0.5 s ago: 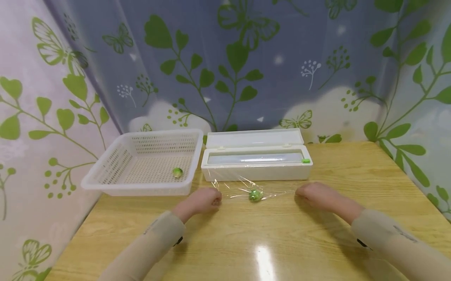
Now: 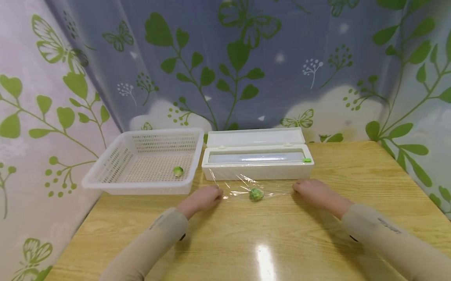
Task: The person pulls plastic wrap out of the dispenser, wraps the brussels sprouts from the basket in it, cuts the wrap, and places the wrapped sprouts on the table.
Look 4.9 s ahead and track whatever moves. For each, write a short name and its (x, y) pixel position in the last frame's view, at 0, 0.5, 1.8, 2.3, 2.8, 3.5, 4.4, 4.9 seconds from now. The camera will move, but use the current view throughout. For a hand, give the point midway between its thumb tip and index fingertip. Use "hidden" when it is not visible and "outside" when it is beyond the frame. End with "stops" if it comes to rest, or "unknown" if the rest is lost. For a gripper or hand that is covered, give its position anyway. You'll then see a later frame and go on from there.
brussels sprout: (256, 194) (256, 194) (255, 184) stops
left hand: (219, 197) (218, 193) (216, 182) (215, 182) (217, 181) (226, 178) (256, 160) (282, 159)
right hand: (295, 189) (293, 190) (297, 178) (296, 179) (295, 176) (305, 160) (300, 157) (299, 160)

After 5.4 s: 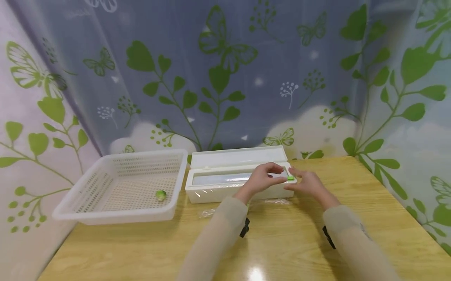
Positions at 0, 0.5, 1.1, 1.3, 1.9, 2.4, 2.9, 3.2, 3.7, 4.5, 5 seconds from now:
green slide cutter: (290, 178) (290, 178) (291, 178) (291, 178) (292, 179) (293, 180) (294, 180) (293, 180) (292, 179) (287, 179) (279, 179)
left hand: (282, 172) (287, 173) (289, 176) (289, 176) (290, 176) (291, 176) (290, 177) (290, 176) (289, 176) (286, 177) (278, 177)

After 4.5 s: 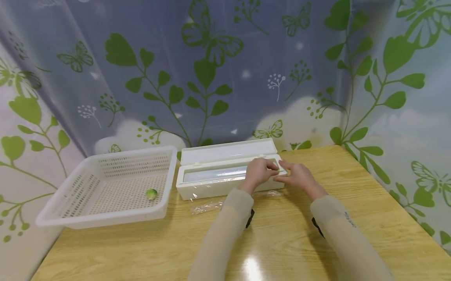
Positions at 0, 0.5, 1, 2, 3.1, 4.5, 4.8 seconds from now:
green slide cutter: (278, 172) (270, 172) (254, 175) (217, 179) (196, 181) (180, 182) (182, 181)
left hand: (276, 170) (269, 170) (254, 172) (218, 178) (197, 180) (184, 181) (186, 179)

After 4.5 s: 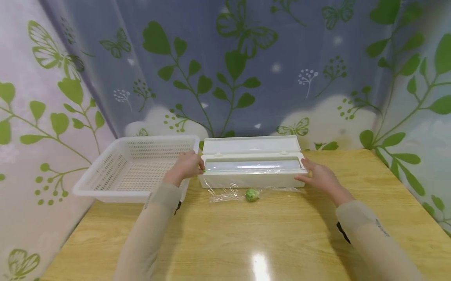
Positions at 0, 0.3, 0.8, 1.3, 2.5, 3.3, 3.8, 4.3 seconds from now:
left hand: (205, 171) (208, 169) (227, 167) (226, 177) (222, 192) (217, 199) (219, 189) (219, 194)
right hand: (295, 166) (294, 168) (286, 181) (281, 199) (289, 197) (294, 197) (292, 198) (289, 201)

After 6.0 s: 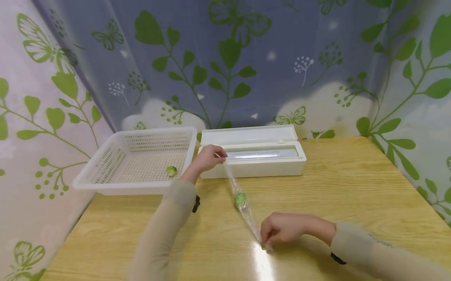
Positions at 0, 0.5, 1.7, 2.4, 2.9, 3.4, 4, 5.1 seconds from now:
left hand: (226, 158) (238, 156) (238, 200) (243, 196) (242, 195) (243, 194) (237, 192) (242, 193)
right hand: (265, 238) (253, 246) (246, 197) (245, 196) (243, 195) stops

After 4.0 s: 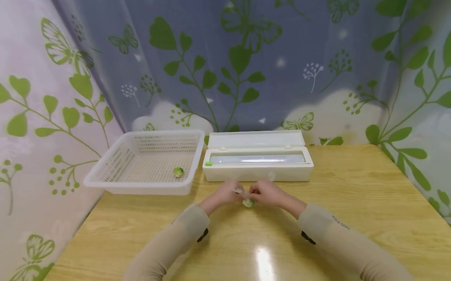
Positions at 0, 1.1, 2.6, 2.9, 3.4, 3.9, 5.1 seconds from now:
brussels sprout: (248, 202) (249, 205) (253, 200) (254, 201) (254, 203) (252, 194) (255, 201)
sheet of clear plastic wrap: (247, 199) (249, 202) (253, 198) (254, 199) (254, 201) (253, 192) (257, 200)
left hand: (243, 195) (248, 197) (253, 195) (253, 193) (253, 195) (251, 188) (256, 194)
right hand: (247, 195) (248, 196) (253, 190) (253, 190) (253, 194) (253, 187) (256, 193)

